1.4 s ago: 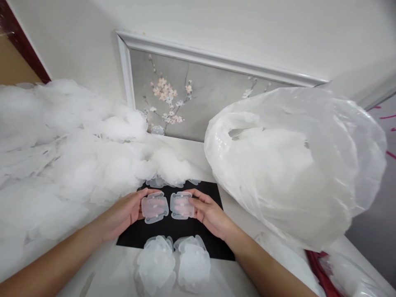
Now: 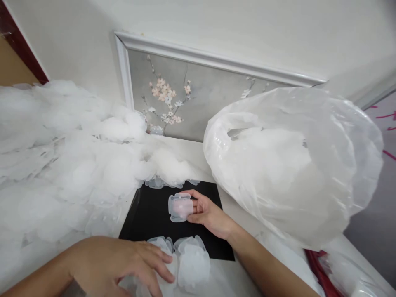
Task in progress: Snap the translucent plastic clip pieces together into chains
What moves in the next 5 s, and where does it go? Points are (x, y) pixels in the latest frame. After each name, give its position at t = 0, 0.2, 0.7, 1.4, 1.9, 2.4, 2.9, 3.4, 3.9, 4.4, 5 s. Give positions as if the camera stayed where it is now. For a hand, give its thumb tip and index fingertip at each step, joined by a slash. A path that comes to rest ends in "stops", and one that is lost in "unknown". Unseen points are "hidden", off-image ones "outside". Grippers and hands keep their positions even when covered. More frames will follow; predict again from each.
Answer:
translucent plastic clip piece: (181, 207) (183, 206) (178, 204) (178, 208) (178, 209) (178, 208) (178, 208) (189, 256) hidden hidden hidden
translucent plastic clip piece: hidden hidden hidden hidden (147, 180) (157, 191) (151, 194) (152, 196) (150, 200) (150, 207) (152, 205)
translucent plastic clip piece: hidden hidden hidden hidden hidden hidden hidden hidden (189, 178) (176, 202) (180, 208)
left hand: outside (155, 259)/(172, 253) (147, 188)/(152, 180) (143, 184)/(148, 173) (144, 185)/(148, 186) (153, 197)/(159, 195) (149, 191)/(153, 181) (150, 191)/(151, 182) (153, 198)/(155, 192) (152, 189)/(157, 191) (148, 184)/(159, 188)
right hand: (185, 222)/(180, 196) (185, 218)/(182, 197) (187, 205)/(184, 195) (187, 208)/(183, 196) (187, 208)/(184, 198) (188, 205)/(185, 195) (187, 205)/(185, 196) (195, 230)/(190, 242) (180, 175)/(179, 170) (184, 194)/(181, 200) (182, 201)/(183, 192)

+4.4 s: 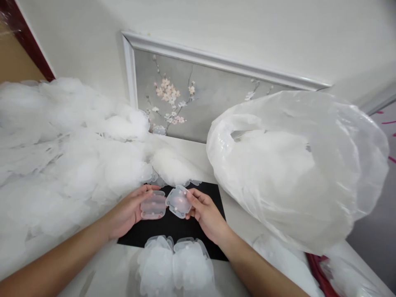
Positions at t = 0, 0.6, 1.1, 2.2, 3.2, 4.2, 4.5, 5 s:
translucent plastic clip piece: (153, 205) (154, 203) (155, 204) (155, 203) (155, 203) (159, 216) (157, 256) hidden
translucent plastic clip piece: (179, 201) (182, 208) (180, 199) (179, 200) (179, 201) (183, 212) (194, 257) hidden
left hand: (155, 187)/(160, 189) (151, 182)/(162, 187) (150, 202)/(160, 186) (142, 215)/(161, 188) (146, 211)/(160, 187) (161, 209)/(156, 208) (149, 257)/(160, 279) (144, 179)/(149, 170)
right hand: (187, 193)/(183, 199) (184, 200)/(186, 192) (187, 197)/(186, 192) (186, 202)/(185, 192) (185, 203)/(185, 193) (183, 207)/(187, 205) (198, 247)/(206, 262) (180, 188)/(181, 177)

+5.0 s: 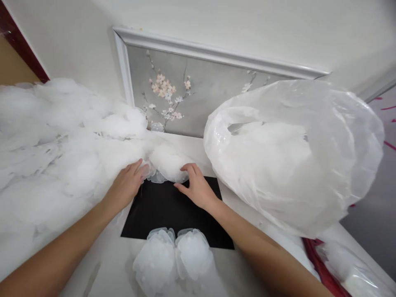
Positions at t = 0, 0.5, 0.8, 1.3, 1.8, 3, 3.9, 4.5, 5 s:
translucent plastic clip piece: (146, 172) (159, 194) (156, 199) (157, 196) (157, 194) (161, 197) (160, 198) (158, 243) hidden
translucent plastic clip piece: (181, 175) (187, 192) (180, 199) (183, 196) (182, 195) (188, 205) (187, 203) (190, 244) hidden
left hand: (143, 175)/(148, 167) (154, 185)/(154, 189) (159, 186)/(160, 189) (155, 182)/(160, 180) (147, 177)/(162, 179) (144, 204)/(163, 207) (158, 196)/(162, 194) (155, 250)/(155, 250) (142, 183)/(150, 184)
right hand: (179, 182)/(179, 172) (189, 186)/(191, 187) (186, 189)/(183, 191) (187, 195)/(184, 183) (190, 198)/(185, 182) (191, 199)/(182, 197) (187, 203)/(187, 195) (182, 234)/(187, 231) (198, 180)/(194, 179)

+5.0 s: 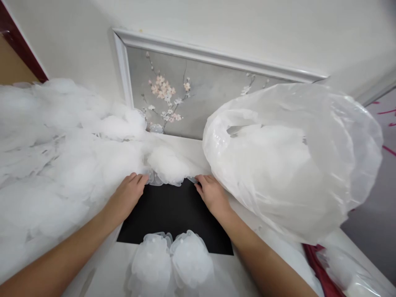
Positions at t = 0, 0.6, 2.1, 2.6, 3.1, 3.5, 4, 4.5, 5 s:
translucent plastic clip piece: (147, 178) (152, 207) (154, 203) (153, 203) (152, 204) (150, 205) (150, 201) (149, 202) (153, 254)
translucent plastic clip piece: (194, 179) (185, 207) (179, 202) (179, 200) (180, 201) (179, 203) (179, 204) (187, 246) hidden
left hand: (140, 187)/(148, 187) (154, 202)/(157, 198) (139, 212)/(162, 184) (152, 188)/(160, 194) (151, 188)/(157, 188) (157, 199)/(156, 191) (150, 184)/(154, 185) (154, 195)/(154, 185) (162, 271)/(166, 268)
right hand: (197, 183)/(193, 183) (186, 193)/(188, 195) (189, 207)/(177, 197) (187, 192)/(186, 192) (188, 191)/(184, 190) (187, 194)/(182, 191) (187, 195)/(182, 192) (188, 239)/(178, 233) (181, 199)/(173, 195)

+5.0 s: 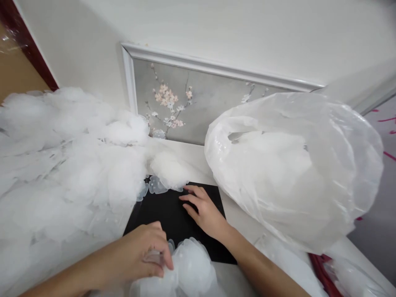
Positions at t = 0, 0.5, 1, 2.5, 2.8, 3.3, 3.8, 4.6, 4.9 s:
translucent plastic clip piece: (156, 186) (156, 188) (152, 206) (159, 207) (158, 208) (153, 205) (155, 205) (163, 257) hidden
translucent plastic clip piece: hidden (188, 200) (186, 203) (182, 207) (179, 206) (183, 205) (184, 205) (193, 247) hidden
left hand: (165, 278)/(169, 275) (156, 202)/(157, 206) (154, 194)/(154, 199) (145, 219)/(164, 188) (149, 213)/(166, 190) (153, 189)/(159, 192) (147, 184)/(160, 189) (165, 263)/(175, 256) (166, 267)/(177, 237)
right hand: (184, 204)/(176, 200) (191, 196)/(193, 198) (193, 194)/(193, 190) (190, 213)/(180, 191) (185, 210)/(180, 212) (191, 198)/(186, 196) (192, 195)/(187, 196) (193, 243)/(183, 232) (182, 224)/(178, 220)

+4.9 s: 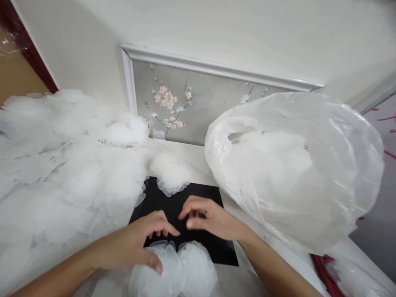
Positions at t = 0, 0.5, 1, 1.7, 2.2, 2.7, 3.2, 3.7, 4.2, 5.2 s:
translucent plastic clip piece: hidden (158, 186) (151, 207) (156, 209) (161, 205) (157, 206) (159, 207) (160, 263) hidden hidden
translucent plastic clip piece: hidden (172, 191) (178, 204) (183, 207) (186, 200) (185, 203) (185, 205) (193, 265) hidden hidden
translucent plastic clip piece: hidden hidden hidden hidden hidden hidden hidden hidden (156, 184) (158, 202)
translucent plastic clip piece: hidden hidden hidden hidden hidden hidden hidden hidden (177, 183) (189, 197)
left hand: (167, 269)/(178, 238) (160, 203)/(166, 191) (156, 198)/(153, 196) (154, 211)/(162, 185) (159, 202)/(162, 205) (151, 187)/(160, 191) (148, 185)/(162, 191) (154, 288)/outside (164, 197)/(166, 189) (161, 200)/(156, 192)
right hand: (182, 226)/(179, 221) (170, 189)/(166, 179) (183, 203)/(180, 200) (187, 207)/(181, 196) (190, 198)/(187, 199) (194, 193)/(187, 195) (192, 196)/(185, 195) (225, 276)/(209, 282) (180, 188)/(173, 179) (190, 195)/(192, 183)

